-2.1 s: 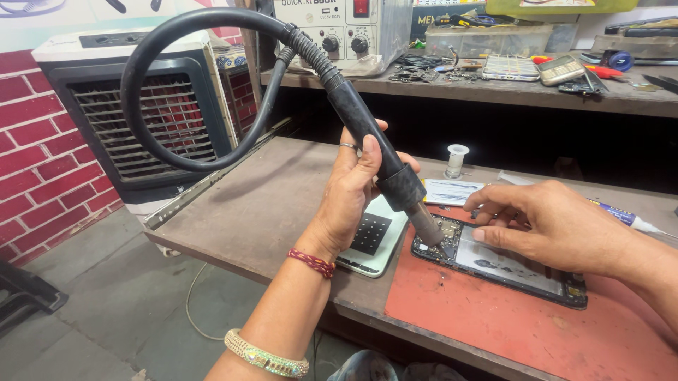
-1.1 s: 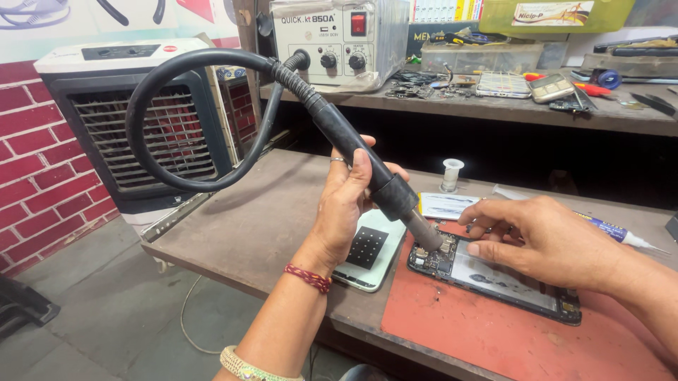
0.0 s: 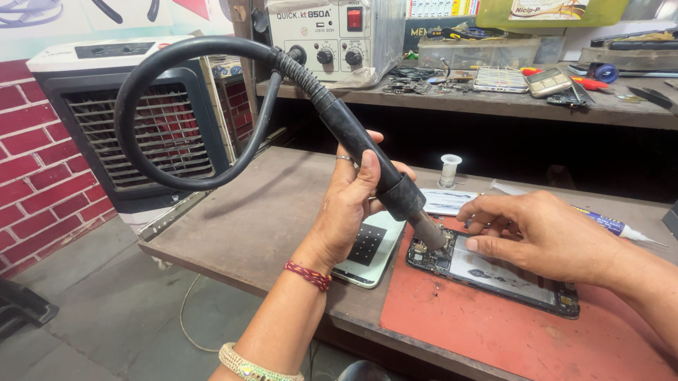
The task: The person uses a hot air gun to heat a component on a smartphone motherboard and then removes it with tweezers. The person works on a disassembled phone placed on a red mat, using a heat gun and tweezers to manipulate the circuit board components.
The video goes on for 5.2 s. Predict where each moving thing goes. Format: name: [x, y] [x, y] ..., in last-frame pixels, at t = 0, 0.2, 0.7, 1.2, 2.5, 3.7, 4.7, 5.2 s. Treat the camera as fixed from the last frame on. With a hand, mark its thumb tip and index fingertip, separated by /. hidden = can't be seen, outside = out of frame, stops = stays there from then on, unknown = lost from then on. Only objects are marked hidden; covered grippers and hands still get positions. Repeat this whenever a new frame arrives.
left hand: [366, 147]/[379, 137] [366, 147]/[379, 137] [369, 148]/[382, 137] [365, 145]/[376, 135] [361, 146]/[371, 136] [360, 144]/[372, 135] [353, 143]/[364, 136] [355, 144]/[366, 143]

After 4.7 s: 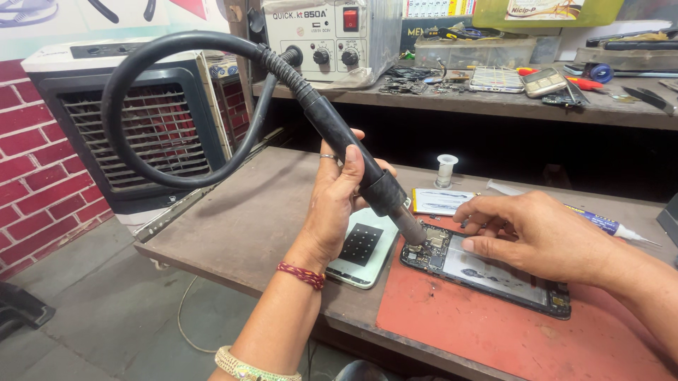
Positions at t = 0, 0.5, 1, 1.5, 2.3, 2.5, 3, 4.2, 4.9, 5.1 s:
right hand: [461, 246]/[457, 219] [463, 246]/[459, 221] [462, 246]/[459, 222] [463, 245]/[458, 219] [465, 246]/[459, 219] [464, 247]/[459, 223] [465, 247]/[460, 223] [483, 241]/[463, 222] stops

